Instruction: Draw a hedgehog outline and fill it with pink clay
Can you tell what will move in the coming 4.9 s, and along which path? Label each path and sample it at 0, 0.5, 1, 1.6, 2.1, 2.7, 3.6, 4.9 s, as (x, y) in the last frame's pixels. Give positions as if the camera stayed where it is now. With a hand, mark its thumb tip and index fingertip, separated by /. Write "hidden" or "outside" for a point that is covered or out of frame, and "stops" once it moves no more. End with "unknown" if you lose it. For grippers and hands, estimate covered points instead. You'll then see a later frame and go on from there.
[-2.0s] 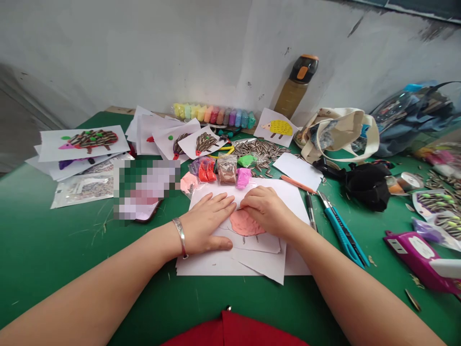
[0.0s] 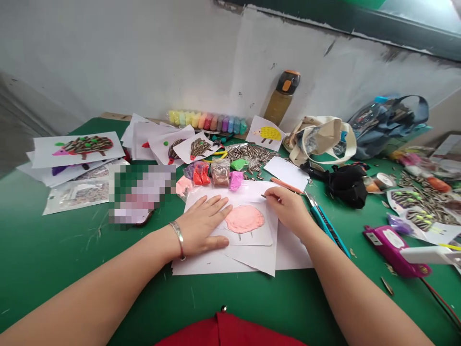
right hand: (271, 197)/(263, 198) (270, 208)/(254, 207) (266, 210)/(250, 206) (270, 214)/(254, 213) (273, 216)/(256, 215) (274, 219)/(254, 213) (270, 215)/(249, 208) (231, 232)/(226, 220)

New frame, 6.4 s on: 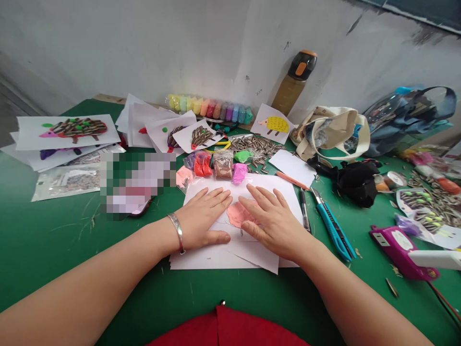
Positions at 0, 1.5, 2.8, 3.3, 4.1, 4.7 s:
right hand: (241, 225)/(238, 200) (249, 215)/(242, 205) (259, 217)/(251, 195) (268, 254)/(256, 227) (265, 248)/(256, 224) (260, 250)/(249, 226)

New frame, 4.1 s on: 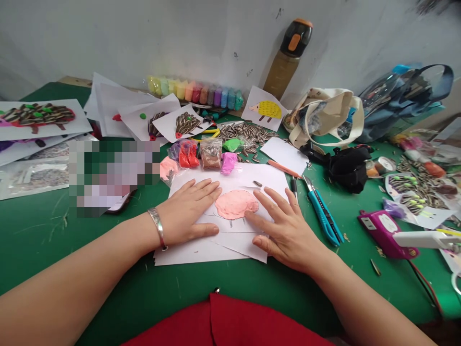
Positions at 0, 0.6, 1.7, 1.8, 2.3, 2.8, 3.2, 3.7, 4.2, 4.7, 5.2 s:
right hand: (254, 240)/(245, 216) (248, 242)/(237, 218) (242, 239)/(232, 223) (243, 238)/(233, 222) (245, 239)/(235, 223) (243, 240)/(232, 226) (239, 243)/(229, 226) (237, 242)/(226, 221) (235, 241)/(224, 220) (229, 233)/(219, 217) (229, 234)/(219, 221)

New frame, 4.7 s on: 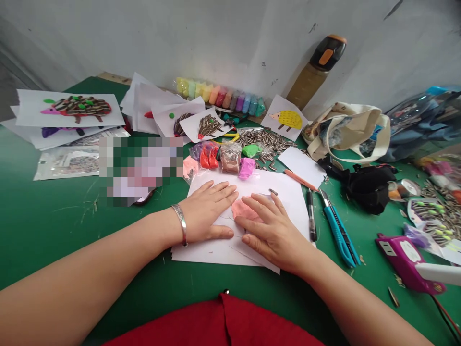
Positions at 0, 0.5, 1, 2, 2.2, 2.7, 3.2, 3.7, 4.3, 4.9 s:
right hand: (245, 237)/(235, 219) (244, 237)/(235, 223) (249, 255)/(237, 227) (236, 237)/(232, 207) (236, 234)/(232, 206) (234, 233)/(231, 203) (240, 230)/(239, 198) (249, 231)/(246, 203) (255, 232)/(252, 208) (261, 234)/(257, 203)

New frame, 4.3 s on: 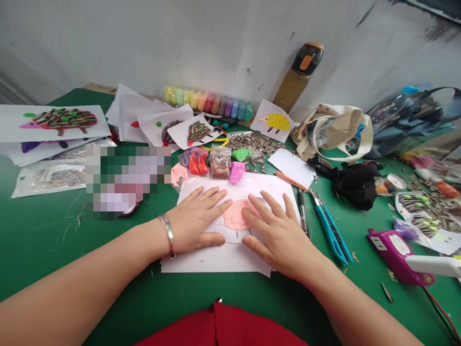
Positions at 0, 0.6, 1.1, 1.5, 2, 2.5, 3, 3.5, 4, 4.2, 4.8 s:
right hand: (247, 238)/(244, 213) (253, 239)/(249, 208) (247, 242)/(245, 207) (251, 233)/(248, 205) (249, 238)/(244, 209) (260, 212)/(269, 181) (262, 203)/(266, 182) (265, 199)/(264, 184) (265, 201)/(264, 184) (262, 203)/(261, 187) (264, 203)/(260, 188)

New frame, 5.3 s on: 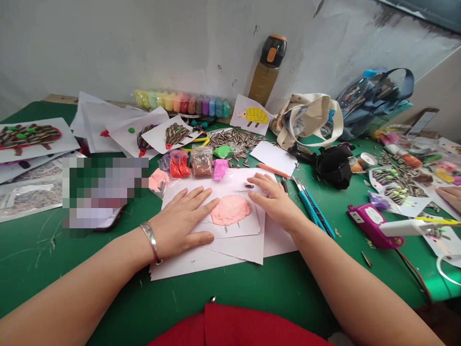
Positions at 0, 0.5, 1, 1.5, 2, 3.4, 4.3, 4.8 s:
right hand: (249, 196)/(245, 182) (244, 203)/(245, 182) (243, 208)/(244, 184) (238, 210)/(240, 183) (218, 252)/(216, 213) (229, 221)/(226, 200) (252, 192)/(244, 175) (254, 187)/(249, 190)

